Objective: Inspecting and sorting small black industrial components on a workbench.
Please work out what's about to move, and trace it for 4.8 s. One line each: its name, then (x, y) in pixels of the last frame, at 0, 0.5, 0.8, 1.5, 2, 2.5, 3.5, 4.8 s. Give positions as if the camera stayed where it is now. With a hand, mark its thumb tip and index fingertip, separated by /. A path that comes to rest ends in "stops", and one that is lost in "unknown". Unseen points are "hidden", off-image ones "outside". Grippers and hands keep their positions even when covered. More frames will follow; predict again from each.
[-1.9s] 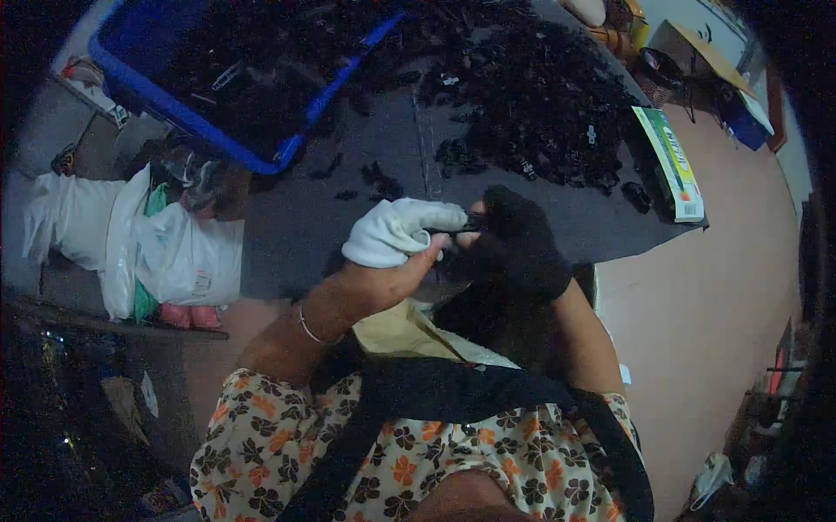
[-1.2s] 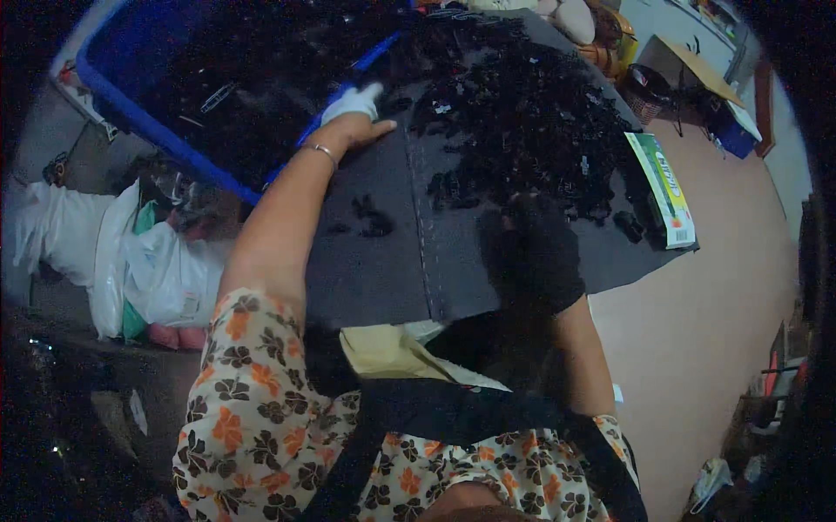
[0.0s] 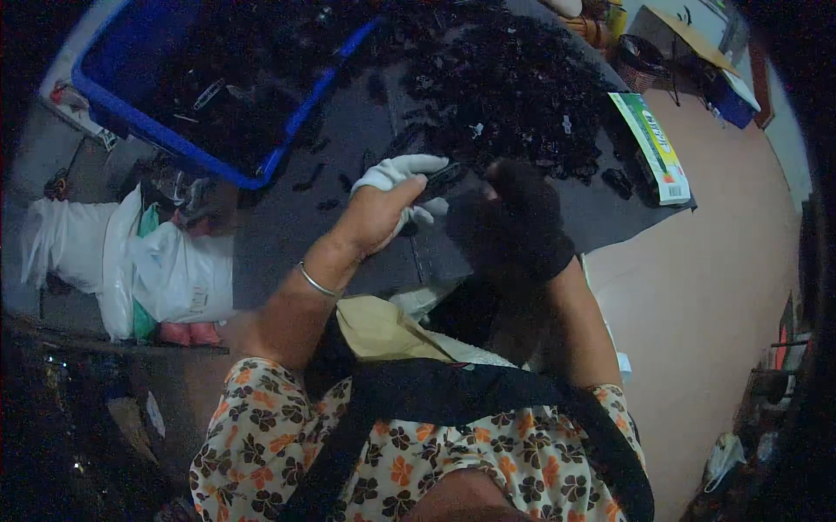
black plastic clip: (443, 176) (434, 197) (433, 194) (436, 206) hidden hidden hidden hidden
black plastic clip: hidden (360, 163) (360, 163) (360, 163) (360, 163) (391, 158) (415, 199) hidden
left hand: (425, 176)/(442, 165) (419, 172)/(445, 176) (427, 198)/(437, 176) (419, 224)/(428, 202) (381, 192)/(370, 153) (376, 169)/(387, 152) (420, 215)/(426, 189) (397, 175)/(418, 143)
right hand: (487, 190)/(490, 172) (461, 222)/(458, 206) (465, 218)/(459, 192) (446, 209)/(456, 200) (481, 208)/(489, 187) (490, 198)/(493, 185) (449, 220)/(450, 209) (470, 213)/(476, 200)

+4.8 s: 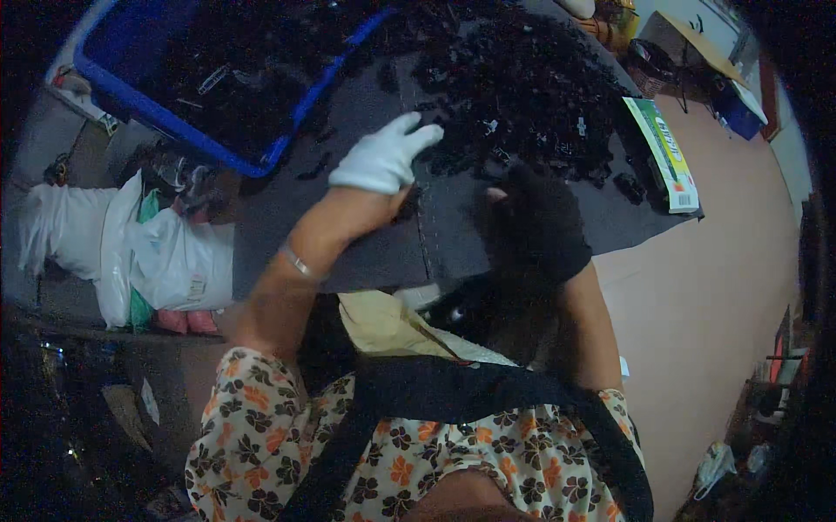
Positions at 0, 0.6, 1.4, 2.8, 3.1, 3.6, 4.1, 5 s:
black plastic clip: hidden (418, 140) (441, 194) (440, 270) hidden hidden hidden hidden
left hand: (411, 173)/(435, 140) (405, 148)/(409, 140) (438, 206)/(447, 173) (398, 251)/(390, 190) (387, 193)/(358, 134) (357, 127)/(338, 90) (327, 69)/(284, 54) (381, 172)/(384, 143)
right hand: (486, 217)/(492, 203) (498, 186)/(493, 187) (469, 219)/(471, 205) (469, 264)/(469, 234) (504, 189)/(509, 162) (506, 189)/(511, 157) (510, 193)/(513, 177) (532, 183)/(534, 162)

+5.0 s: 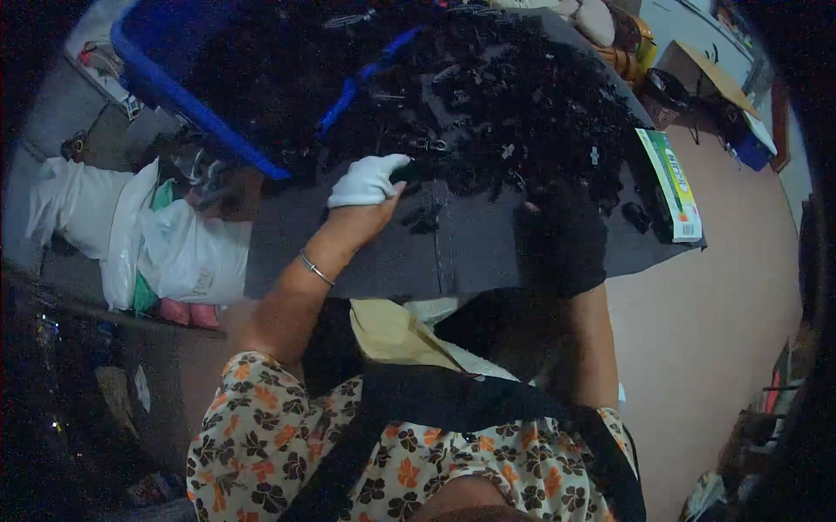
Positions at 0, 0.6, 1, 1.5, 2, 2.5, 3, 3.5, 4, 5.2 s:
blue plastic crate: (261, 72) (261, 72) (261, 72) (261, 72) (261, 72) (261, 72) (261, 72) (261, 72) (261, 72) (224, 82)
yellow and white woven sack: (421, 337) (421, 337) (421, 337) (421, 337) (421, 337) (421, 337) (421, 337) (465, 347) (440, 356) (440, 356)
black plastic clip: (415, 171) (411, 177) (440, 199) (459, 229) (453, 232) (447, 231) (443, 274) hidden hidden hidden
left hand: (400, 186)/(405, 159) (385, 179)/(395, 164) (416, 205)/(434, 184) (450, 238)/(463, 210) (457, 243)/(462, 216) (454, 241)/(452, 217) (433, 278)/(440, 256) (425, 365)/(439, 337) (363, 303)/(328, 262) (349, 152)/(282, 153)
right hand: (543, 209)/(547, 189) (533, 222)/(534, 203) (521, 215)/(512, 203) (487, 227)/(485, 220) (481, 225)/(473, 234) (473, 234)/(470, 238) (452, 289)/(457, 261) (522, 301)/(524, 283) (442, 53)/outside outside

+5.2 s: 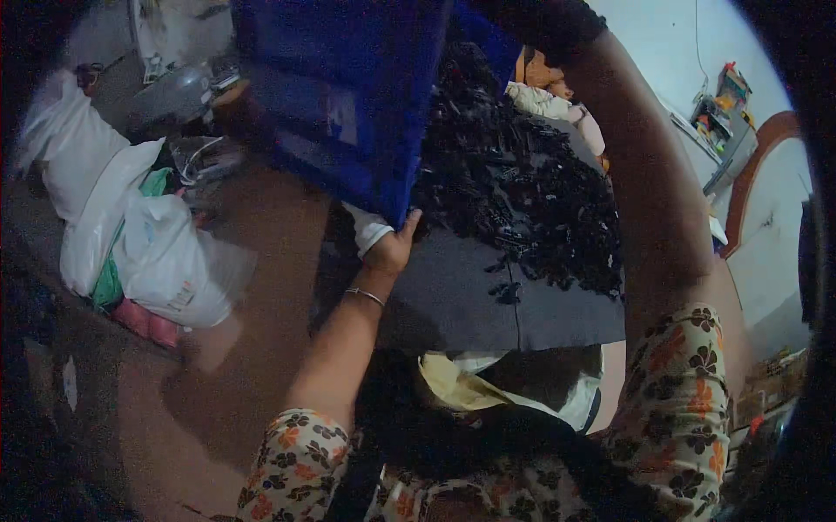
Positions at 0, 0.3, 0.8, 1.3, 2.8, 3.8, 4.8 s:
blue plastic crate: (379, 98) (366, 96) (367, 120) (362, 108) (407, 140) stops
black plastic clip: hidden hidden hidden hidden hidden (481, 260) (518, 319)
left hand: (417, 209)/(352, 187) (414, 205)/(364, 192) (411, 207)/(358, 196) (397, 209)/(346, 191) (531, 199)/(521, 184) (472, 270)/(475, 249) (519, 320)/(520, 306)
right hand: outside outside (450, 185)/(453, 150) (479, 282)/(476, 257) (572, 283)/(577, 276) (564, 288)/(570, 273) (530, 334)/(532, 323)

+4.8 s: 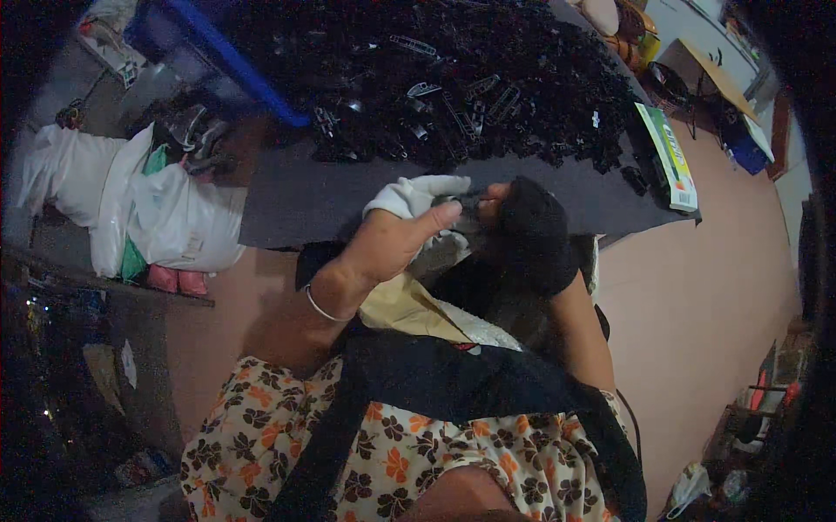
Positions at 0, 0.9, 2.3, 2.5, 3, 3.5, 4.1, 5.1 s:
black plastic clip: hidden hidden (438, 164) (433, 171) (457, 196) (460, 199) (461, 208) (462, 224)
left hand: (454, 205)/(465, 188) (441, 217)/(448, 196) (410, 169)/(416, 151) (421, 183)/(420, 158) (437, 203)/(450, 178) (453, 210)/(462, 181) (454, 207)/(460, 195) (455, 234)/(465, 212)
right hand: (487, 225)/(485, 209) (464, 205)/(474, 197) (542, 179)/(549, 166) (542, 181)/(552, 170) (491, 203)/(482, 189) (484, 198)/(477, 189) (480, 228)/(473, 212) (471, 235)/(476, 210)

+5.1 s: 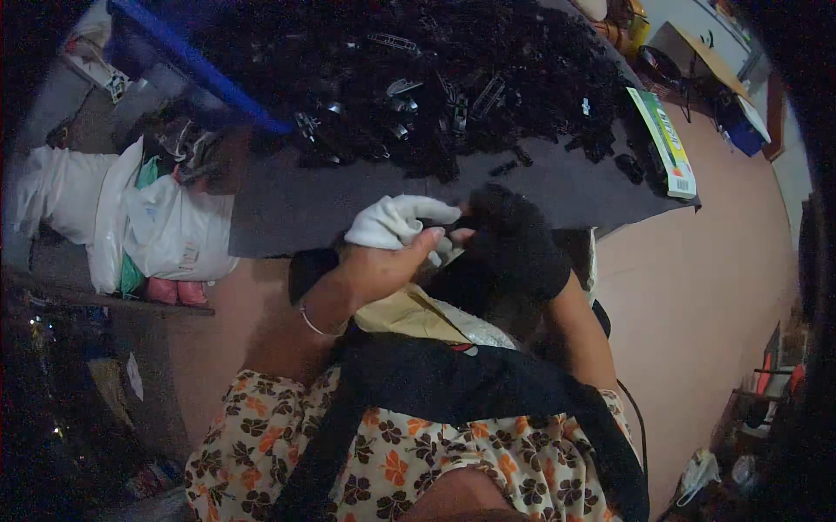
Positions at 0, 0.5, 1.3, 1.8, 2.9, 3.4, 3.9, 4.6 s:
black plastic clip: hidden hidden hidden hidden (426, 146) (431, 172) (446, 196) (426, 224)
left hand: (444, 237)/(453, 214) (463, 178)/(458, 153) (437, 193)/(446, 170) (449, 208)/(453, 183) (416, 141)/(416, 129) (420, 186)/(416, 162) (436, 209)/(439, 182) (420, 228)/(425, 210)
right hand: (460, 237)/(465, 211) (509, 180)/(503, 162) (485, 191)/(482, 175) (475, 190)/(468, 192) (515, 176)/(522, 161) (477, 194)/(476, 183) (469, 230)/(463, 204) (449, 238)/(445, 216)

